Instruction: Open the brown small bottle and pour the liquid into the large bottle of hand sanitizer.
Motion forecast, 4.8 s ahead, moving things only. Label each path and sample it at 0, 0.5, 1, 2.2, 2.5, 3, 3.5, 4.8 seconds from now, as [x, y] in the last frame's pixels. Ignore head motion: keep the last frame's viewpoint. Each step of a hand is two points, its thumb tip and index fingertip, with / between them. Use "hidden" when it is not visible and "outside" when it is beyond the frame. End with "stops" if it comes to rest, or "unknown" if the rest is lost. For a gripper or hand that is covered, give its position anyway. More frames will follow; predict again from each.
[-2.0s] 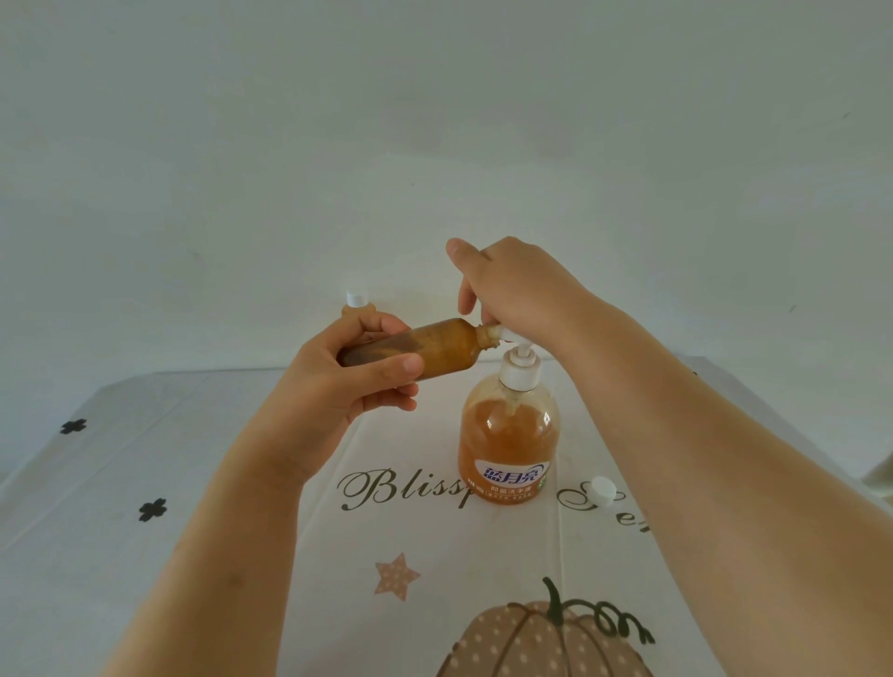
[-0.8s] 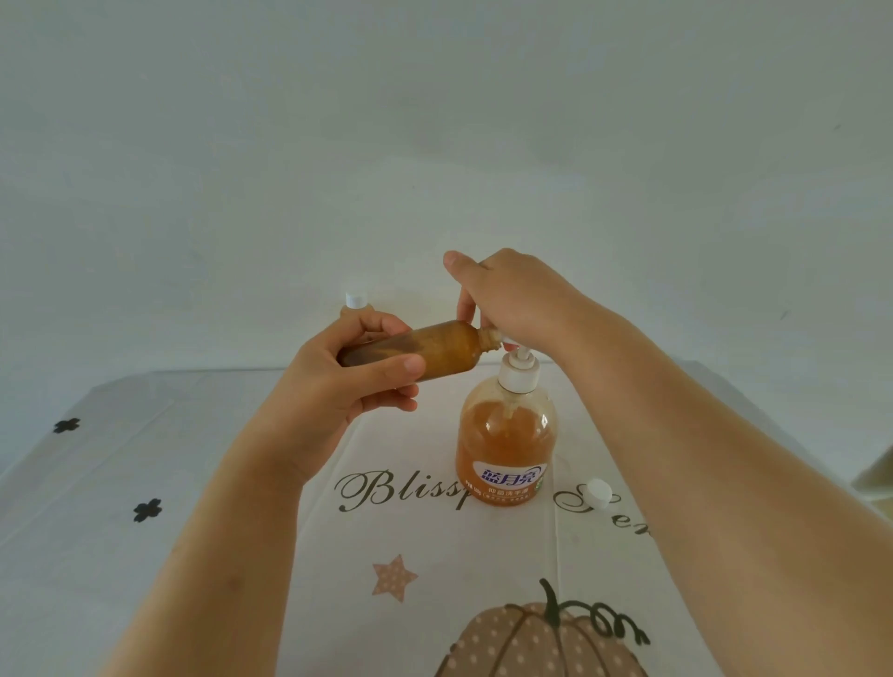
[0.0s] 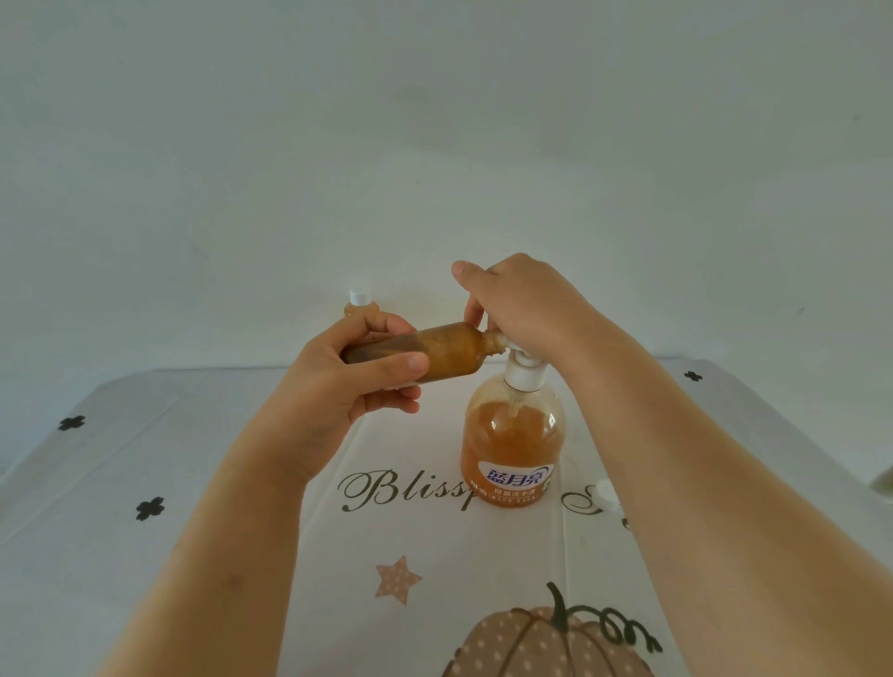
right hand: [459, 261]/[466, 325] [462, 244]/[468, 317] [459, 256]/[465, 331] [463, 255]/[465, 328] [470, 235]/[473, 303] [458, 253]/[464, 328] [460, 255]/[466, 327] [463, 249]/[472, 318]

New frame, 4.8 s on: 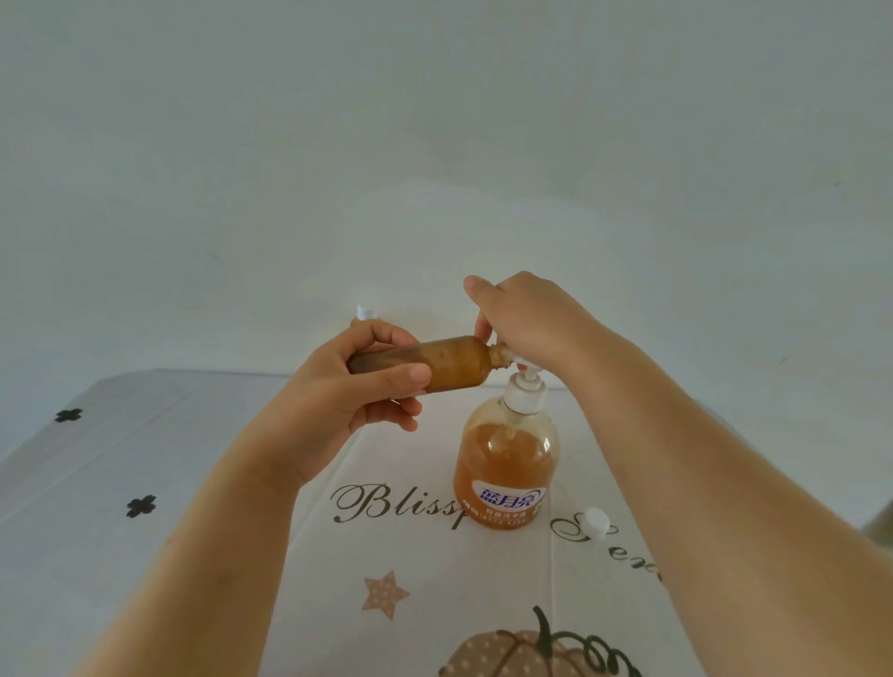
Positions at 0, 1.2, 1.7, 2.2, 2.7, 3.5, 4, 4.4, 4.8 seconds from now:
right hand: [472, 274]/[475, 341] [472, 274]/[478, 337] [471, 290]/[475, 350] [471, 289]/[474, 351] [470, 288]/[482, 343] [471, 286]/[487, 336] [466, 296]/[474, 355] [467, 299]/[475, 357] [470, 288]/[477, 349]

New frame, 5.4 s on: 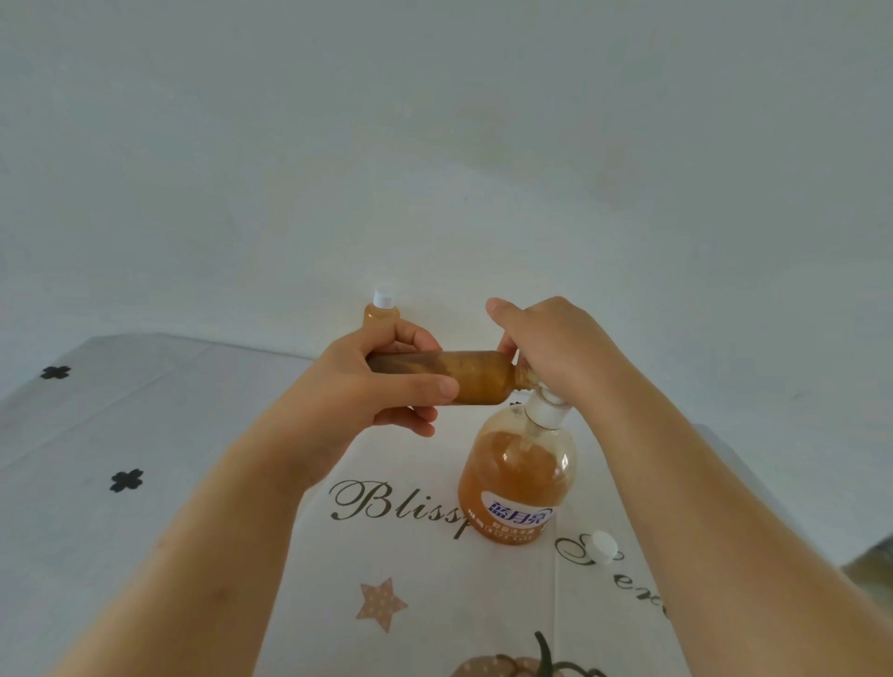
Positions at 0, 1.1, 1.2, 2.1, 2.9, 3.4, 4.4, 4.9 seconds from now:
right hand: [494, 297]/[496, 360] [502, 289]/[496, 352] [498, 297]/[494, 352] [506, 283]/[502, 344] [505, 288]/[500, 345] [499, 283]/[498, 341] [499, 280]/[504, 333] [497, 292]/[501, 342]

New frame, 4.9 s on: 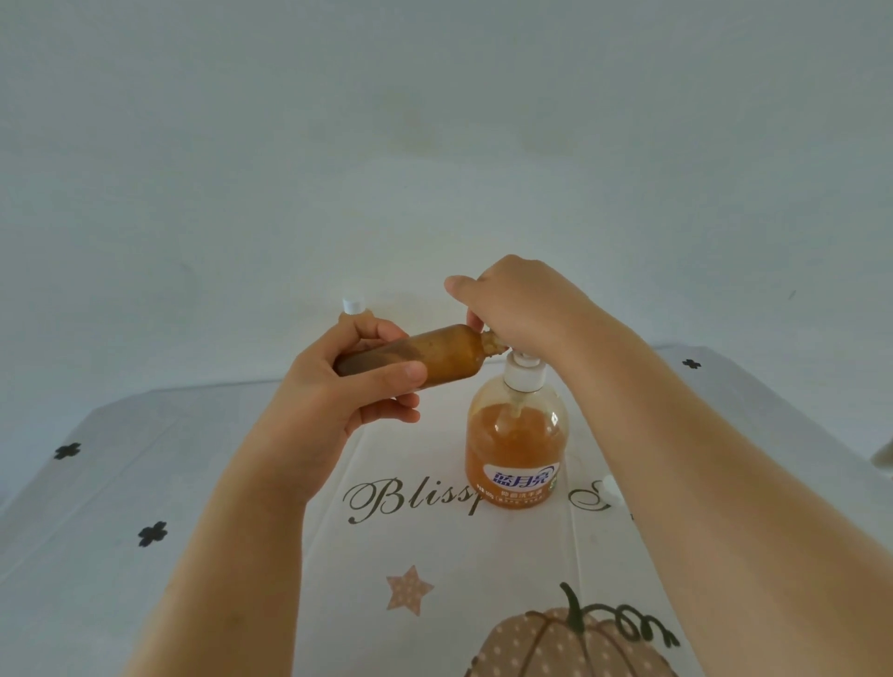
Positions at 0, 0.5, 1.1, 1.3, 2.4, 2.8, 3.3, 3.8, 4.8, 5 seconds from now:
small brown bottle: [421, 360] [421, 365] [436, 377] [433, 379] [431, 382] [430, 373] [431, 381] [432, 377] stops
left hand: [423, 380]/[412, 347] [422, 383]/[412, 355] [450, 396]/[440, 358] [452, 404]/[444, 358] [458, 404]/[449, 358] [448, 393]/[449, 358] [448, 396]/[450, 365] [452, 391]/[434, 357] stops
right hand: [453, 273]/[471, 319] [457, 273]/[470, 322] [477, 270]/[483, 314] [475, 272]/[478, 316] [477, 279]/[482, 324] [472, 268]/[481, 323] [473, 279]/[479, 329] [471, 268]/[481, 322] [471, 274]/[477, 320] [477, 281]/[477, 323]

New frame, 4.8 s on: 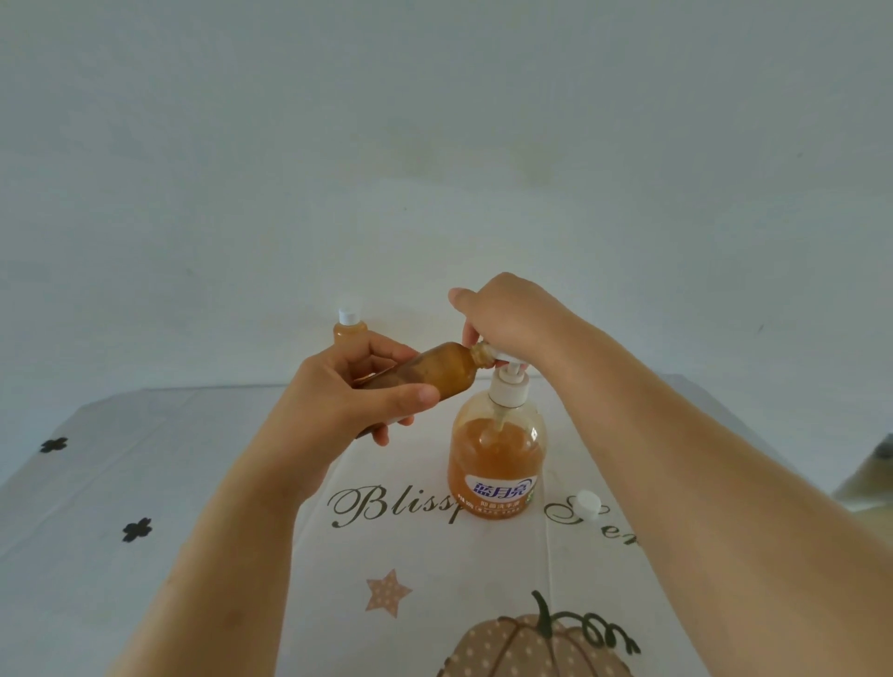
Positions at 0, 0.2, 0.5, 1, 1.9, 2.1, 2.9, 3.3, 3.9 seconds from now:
right hand: [463, 293]/[466, 336] [468, 299]/[466, 339] [462, 306]/[460, 346] [463, 304]/[465, 340] [454, 310]/[457, 353] [455, 310]/[457, 351] [447, 310]/[458, 357] [448, 309]/[457, 352] [454, 295]/[465, 340]

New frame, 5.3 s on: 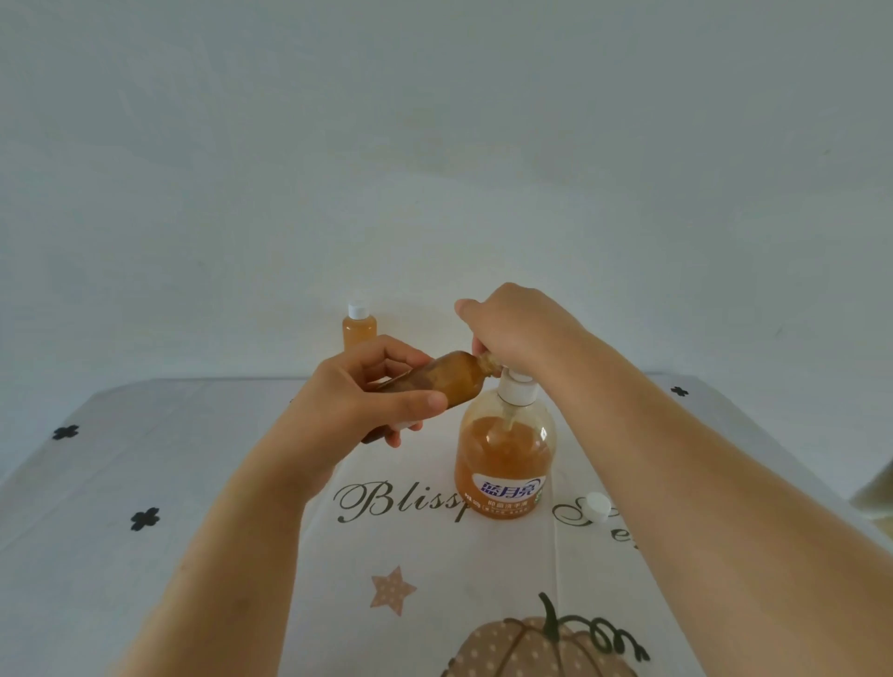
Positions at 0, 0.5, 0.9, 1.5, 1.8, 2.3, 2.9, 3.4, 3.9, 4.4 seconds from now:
right hand: [471, 304]/[474, 346] [497, 302]/[469, 301] [467, 289]/[472, 346] [470, 273]/[475, 320] [465, 290]/[472, 335] [474, 312]/[475, 342] [476, 299]/[479, 337] [473, 302]/[477, 339] [465, 285]/[474, 334] [445, 296]/[463, 354]

